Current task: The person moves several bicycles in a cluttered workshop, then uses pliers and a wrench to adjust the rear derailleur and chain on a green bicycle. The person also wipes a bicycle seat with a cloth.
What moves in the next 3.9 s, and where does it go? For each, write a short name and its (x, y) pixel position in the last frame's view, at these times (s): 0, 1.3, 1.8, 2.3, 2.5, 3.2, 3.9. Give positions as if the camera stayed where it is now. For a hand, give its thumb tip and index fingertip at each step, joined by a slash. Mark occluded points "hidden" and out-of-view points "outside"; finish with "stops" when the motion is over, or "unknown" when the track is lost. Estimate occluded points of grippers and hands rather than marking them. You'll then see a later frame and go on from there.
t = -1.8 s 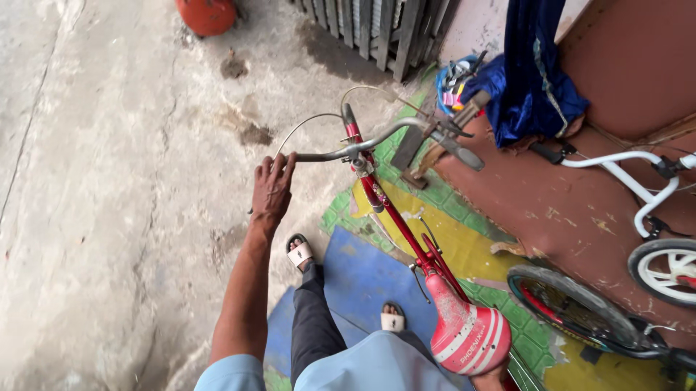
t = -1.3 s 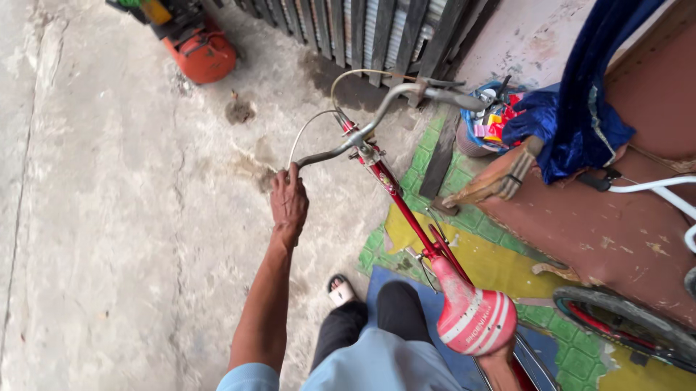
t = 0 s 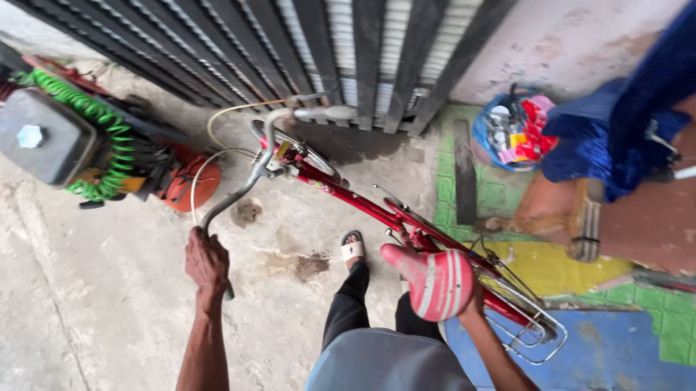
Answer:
red bicycle with pink saddle: (375, 212) (356, 169) (351, 171) (356, 180) (364, 183) (372, 190) (372, 190)
left hand: (211, 237)/(199, 231) (212, 195)/(197, 194) (214, 198)/(197, 197) (207, 203)/(190, 200) (206, 205)/(188, 205) (320, 199)/(297, 173) outside
right hand: (469, 262)/(455, 254) (456, 187)/(442, 187) (460, 193)/(446, 191) (448, 196)/(433, 189) (461, 199)/(443, 195) (491, 236)/(464, 241) outside

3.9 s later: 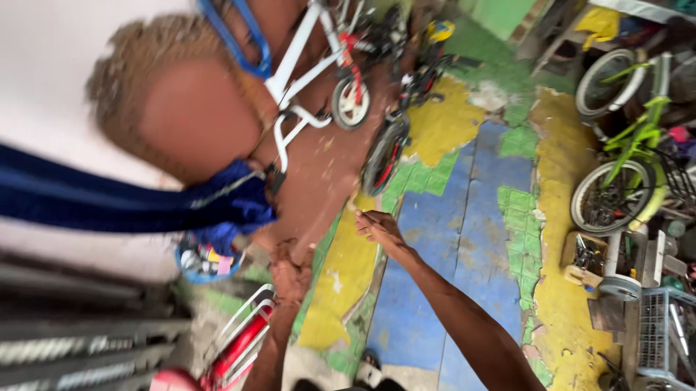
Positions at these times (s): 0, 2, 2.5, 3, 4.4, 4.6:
right hand: (358, 213)/(357, 220) (549, 71)/(547, 73) (535, 46)/(533, 47) (510, 30)/(508, 36) (446, 29)/(435, 24) (445, 37)/(426, 33)

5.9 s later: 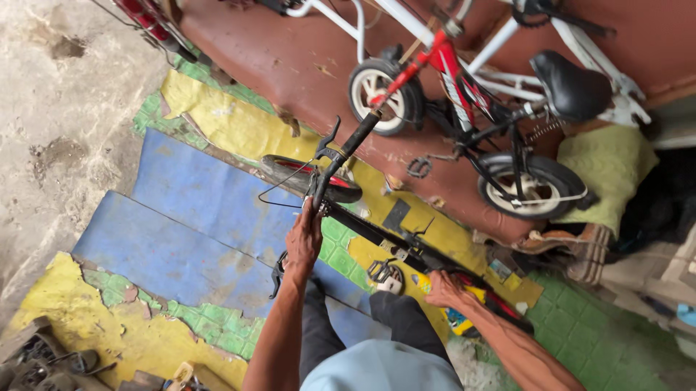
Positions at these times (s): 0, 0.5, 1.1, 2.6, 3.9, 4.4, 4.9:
small black bicycle with yellow saddle: (378, 237) (349, 214) (296, 180) (178, 124) (125, 80) (112, 60) (112, 47)
left hand: (320, 214)/(310, 197) (250, 207)/(230, 172) (157, 199)/(146, 163) outside outside outside outside
right hand: (430, 293)/(432, 282) (370, 263)/(378, 255) (295, 217)/(306, 208) (112, 141)/(132, 134) (4, 55)/(30, 51) outside/(5, 21) outside

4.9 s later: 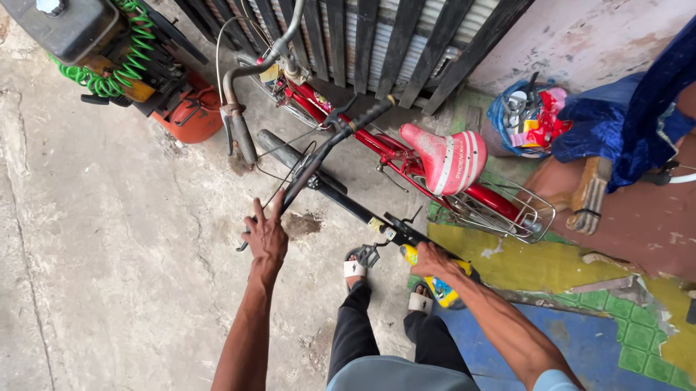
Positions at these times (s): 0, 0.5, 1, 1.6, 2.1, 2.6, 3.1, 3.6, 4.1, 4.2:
small black bicycle with yellow saddle: (364, 215) (361, 206) (362, 196) (363, 188) (369, 182) (369, 182) hidden hidden hidden hidden
left hand: (269, 232)/(280, 192) (275, 214)/(283, 174) (281, 201)/(289, 162) (300, 175)/(297, 144) (368, 176)/(366, 140) (507, 255)/(529, 222) outside/(671, 366) outside outside outside
right hand: (416, 267)/(421, 252) (415, 247)/(419, 233) (418, 231)/(420, 217) (433, 222)/(445, 193) (475, 243)/(500, 223) (581, 336)/(608, 330) outside outside outside outside

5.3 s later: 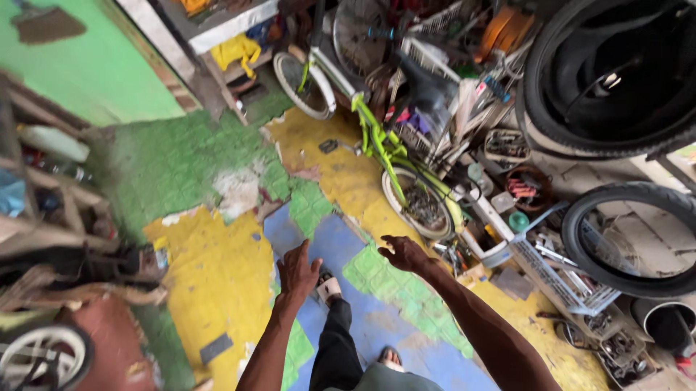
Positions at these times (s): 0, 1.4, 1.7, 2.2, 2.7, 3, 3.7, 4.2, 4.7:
lime green and white folding bicycle: (372, 130) (370, 134) (368, 137) (364, 145) (356, 147) (355, 149) (344, 166) (336, 194) (331, 219)
left hand: (320, 260)/(306, 240) (297, 44)/(286, 23) (288, 31)/(276, 7) (258, 33)/(244, 12) (240, 39)/(231, 29) (239, 41)/(230, 35) (221, 83)/(212, 85) (219, 90)/(212, 89) (205, 124)/(195, 124)
right hand: (377, 249)/(381, 235) (402, 87)/(416, 65) (402, 90)/(416, 74) (380, 100)/(396, 86) (399, 128)/(428, 127) (408, 132)/(402, 138) (371, 162)/(374, 169) (345, 221)/(342, 230) (318, 266)/(318, 276)

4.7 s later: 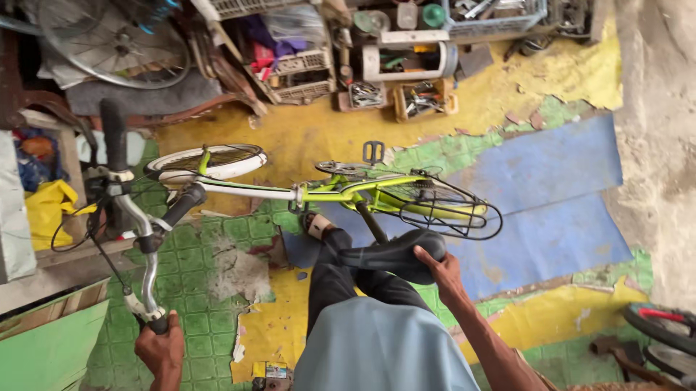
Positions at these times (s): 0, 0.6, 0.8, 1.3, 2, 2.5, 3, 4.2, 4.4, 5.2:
lime green and white folding bicycle: (321, 195) (357, 205) (364, 208) (368, 203) (395, 206) (486, 228) (500, 240) (379, 293) (377, 295) (409, 285)
left hand: (173, 307)/(165, 319) (228, 305)/(221, 318) (236, 312)/(227, 326) (243, 293)/(234, 304) (241, 287)/(231, 288) (348, 323)/(335, 320) (430, 344)/(416, 351) (275, 354)/(268, 371) (279, 347)/(271, 363) (307, 354)/(301, 368)
right hand: (418, 250)/(419, 252) (468, 252)/(468, 250) (476, 259)/(476, 257) (491, 223)/(504, 240) (535, 226)/(538, 243) (628, 228)/(641, 252) (645, 217)/(662, 242) (482, 247)/(509, 234) (485, 243)/(509, 231) (516, 246)/(532, 237)

